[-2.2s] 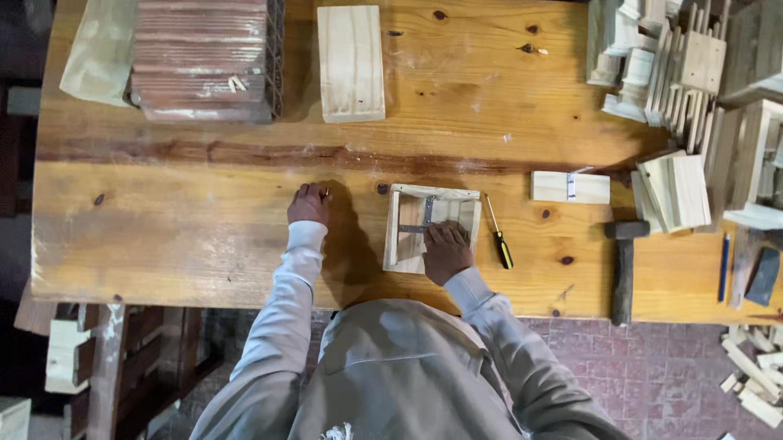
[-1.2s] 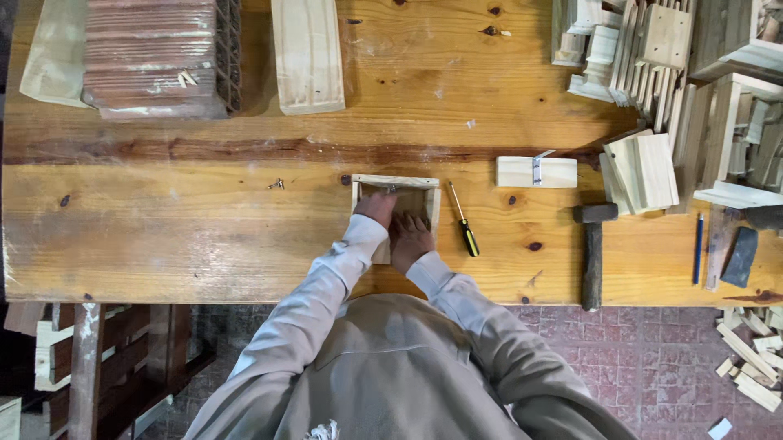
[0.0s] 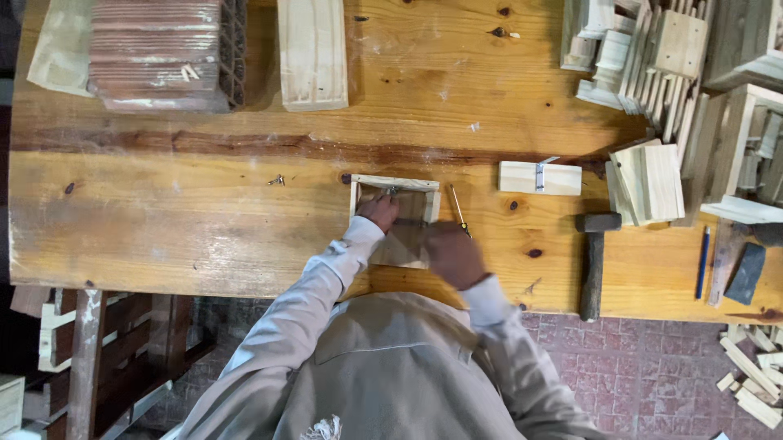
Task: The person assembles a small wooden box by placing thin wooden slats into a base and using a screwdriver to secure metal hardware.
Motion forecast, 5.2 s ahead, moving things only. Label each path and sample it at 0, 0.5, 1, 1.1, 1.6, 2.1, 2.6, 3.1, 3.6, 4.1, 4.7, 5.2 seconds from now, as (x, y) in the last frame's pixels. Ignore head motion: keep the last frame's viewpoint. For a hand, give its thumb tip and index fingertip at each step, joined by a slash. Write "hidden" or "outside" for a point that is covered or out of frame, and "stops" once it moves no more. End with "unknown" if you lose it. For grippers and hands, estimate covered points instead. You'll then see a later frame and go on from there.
black and yellow screwdriver: (462, 222) (479, 221) (412, 208) (409, 205) (406, 203) hidden hidden hidden hidden hidden hidden hidden
left hand: (385, 217)/(390, 204) (386, 214)/(390, 204) (397, 206)/(391, 200) (391, 213)/(393, 197) (391, 214)/(394, 195) (393, 199)/(388, 202) (393, 190)/(395, 194) (404, 205)/(395, 200) (396, 208)/(389, 205) (392, 204)/(390, 200) (401, 206)/(396, 209) (392, 211)/(390, 210)
right hand: (425, 243)/(426, 248) (483, 234)/(494, 232) (423, 212)/(426, 207) (421, 209)/(420, 204) (419, 206)/(419, 204) (412, 203)/(412, 205) (393, 210)/(403, 213) (384, 219)/(387, 207) (380, 225)/(389, 207) (400, 216)/(389, 208) (404, 225)/(406, 225) (397, 222)/(397, 222)

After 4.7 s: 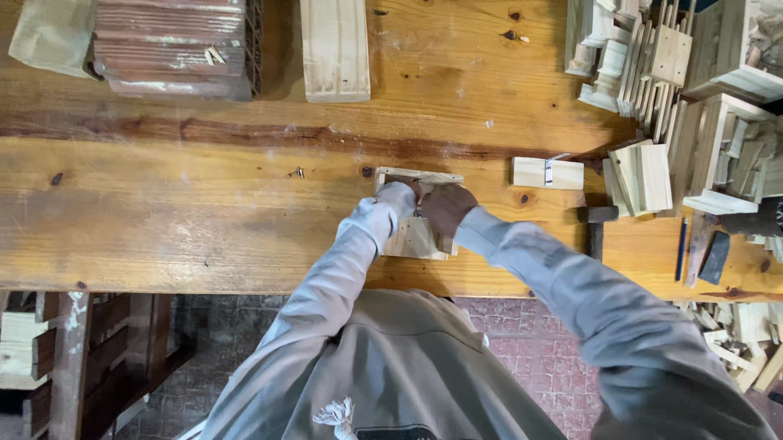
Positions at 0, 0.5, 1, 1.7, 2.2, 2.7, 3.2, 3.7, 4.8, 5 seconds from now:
left hand: (414, 197)/(408, 201) (415, 201)/(410, 201) (398, 207)/(391, 202) (413, 199)/(405, 197) (406, 205)/(407, 163) (404, 206)/(404, 162) (400, 201)/(405, 161) stops
right hand: (436, 214)/(437, 214) (432, 210)/(431, 210) (424, 209)/(437, 175) (414, 205)/(428, 206) (422, 207)/(435, 196) (419, 201)/(422, 212) (431, 207)/(425, 190) (420, 200)/(433, 202) (438, 206)/(442, 207) (423, 199)/(429, 210)

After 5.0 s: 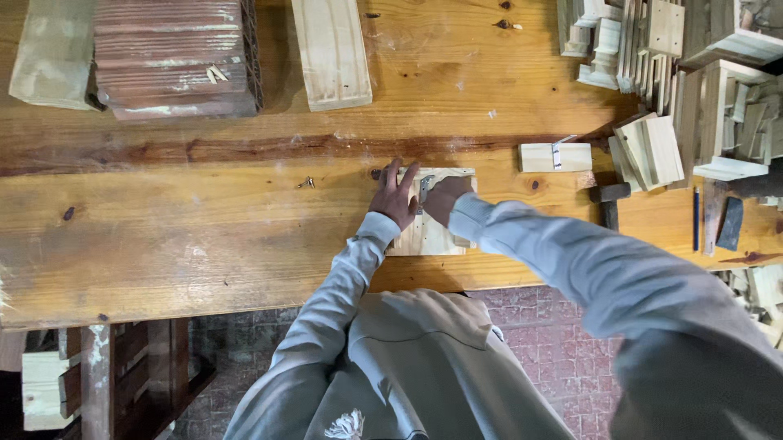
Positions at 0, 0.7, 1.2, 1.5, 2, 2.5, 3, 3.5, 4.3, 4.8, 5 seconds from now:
black and yellow screwdriver: hidden (453, 206) (461, 200) (451, 198) (452, 197) (452, 194) (455, 193) (460, 190) (439, 176) stops
small metal screw: (310, 182) (318, 182) (324, 182) (328, 181) (426, 192) (431, 185) (422, 185) (425, 184) hidden hidden hidden
left hand: (413, 199)/(416, 163) (337, 178)/(326, 173) (316, 185)/(311, 184) (333, 180)/(329, 176) (424, 201)/(420, 196) (426, 188)/(422, 191) (419, 196)/(414, 195) (423, 205)/(419, 196) (421, 196)/(412, 184) (420, 200)/(415, 183) (422, 194)/(417, 186)
right hand: (439, 197)/(446, 207) (461, 203)/(475, 212) (464, 202)/(474, 203) (457, 203)/(463, 203) (469, 204)/(468, 201) (471, 203)/(469, 201) (472, 201)/(471, 202) (480, 193)/(477, 192) (451, 173)/(447, 170) (441, 179)/(443, 178) (440, 179)/(443, 179)

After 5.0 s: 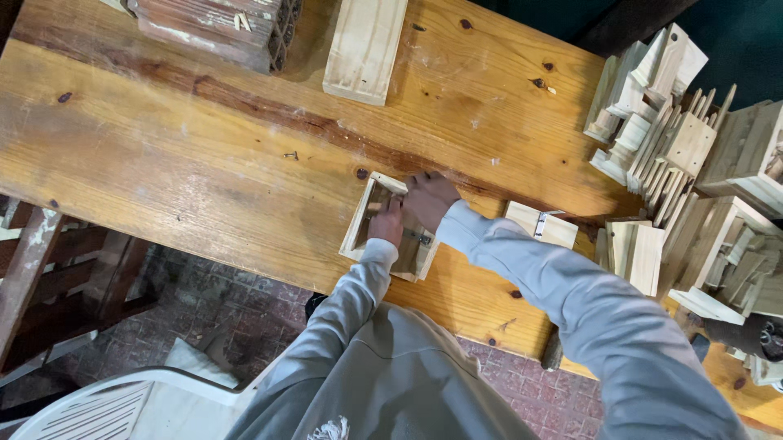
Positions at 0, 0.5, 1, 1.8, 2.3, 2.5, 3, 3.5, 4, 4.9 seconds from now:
left hand: (400, 209)/(399, 199) (400, 209)/(400, 199) (401, 207)/(400, 201) (401, 208)/(398, 203) (398, 217)/(397, 202) (396, 218)/(396, 203) (397, 220)/(393, 202) (400, 216)/(395, 211) (400, 222)/(396, 200) (400, 181)/(399, 175)
right hand: (413, 198)/(415, 199) (431, 202)/(428, 194) (434, 212)/(416, 191) (424, 210)/(425, 204) (419, 219)/(416, 211) (410, 210)/(418, 211) (420, 213)/(426, 212) (411, 216)/(426, 223) (386, 214)/(395, 219) (422, 218)/(419, 222)

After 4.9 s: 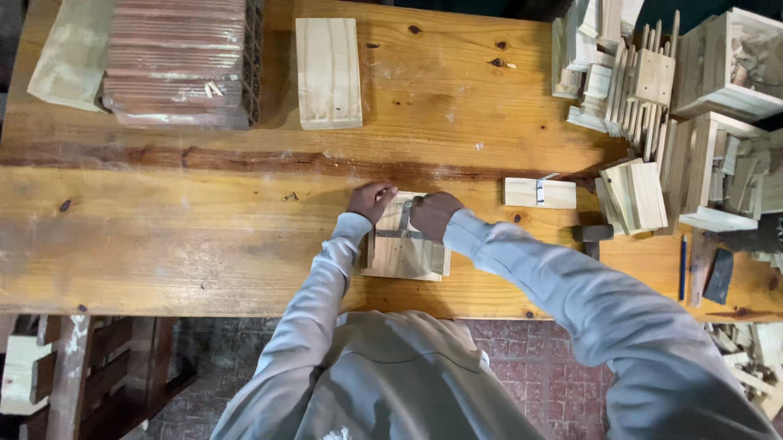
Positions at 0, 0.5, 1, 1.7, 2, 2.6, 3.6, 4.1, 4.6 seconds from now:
right hand: (429, 218)/(426, 222) (409, 210)/(425, 199) (415, 209)/(412, 214) (413, 207)/(415, 208) (416, 207)/(420, 207) (420, 211)/(426, 217) (393, 208)/(400, 212) (432, 205)/(431, 211) (422, 218)/(421, 218)

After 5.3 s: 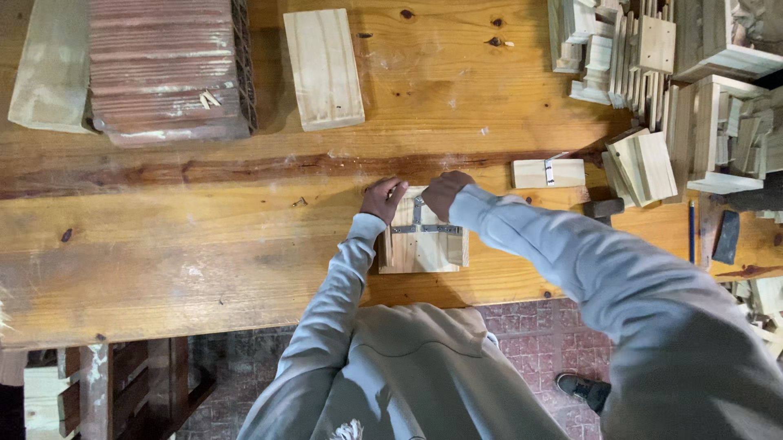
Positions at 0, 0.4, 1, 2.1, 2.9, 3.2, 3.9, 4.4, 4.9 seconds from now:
small wooden box with metal brackets: (423, 230) (425, 229) (425, 232) (421, 190) stops
black and yellow screwdriver: hidden (438, 201) (470, 236) (468, 187) (477, 224) stops
wooden slat with metal bracket: (548, 174) (548, 174) (548, 174) (548, 174) (548, 174) (547, 175) (494, 255) (429, 250) (417, 229)
left hand: (407, 184)/(406, 186) (407, 182)/(406, 181) (392, 231)/(378, 212) (391, 181)/(375, 178) (460, 245)/(458, 250) (464, 243)/(459, 246) (487, 269)/(493, 253) (424, 253)/(425, 244) (392, 238)/(378, 216)
right hand: (436, 203)/(441, 204) (445, 206)/(461, 211) (474, 231)/(470, 229) (465, 191)/(458, 187) (538, 201)/(557, 181) (548, 191)/(554, 158) (492, 277)/(493, 244) (435, 258)/(431, 245) (424, 235)/(422, 224)

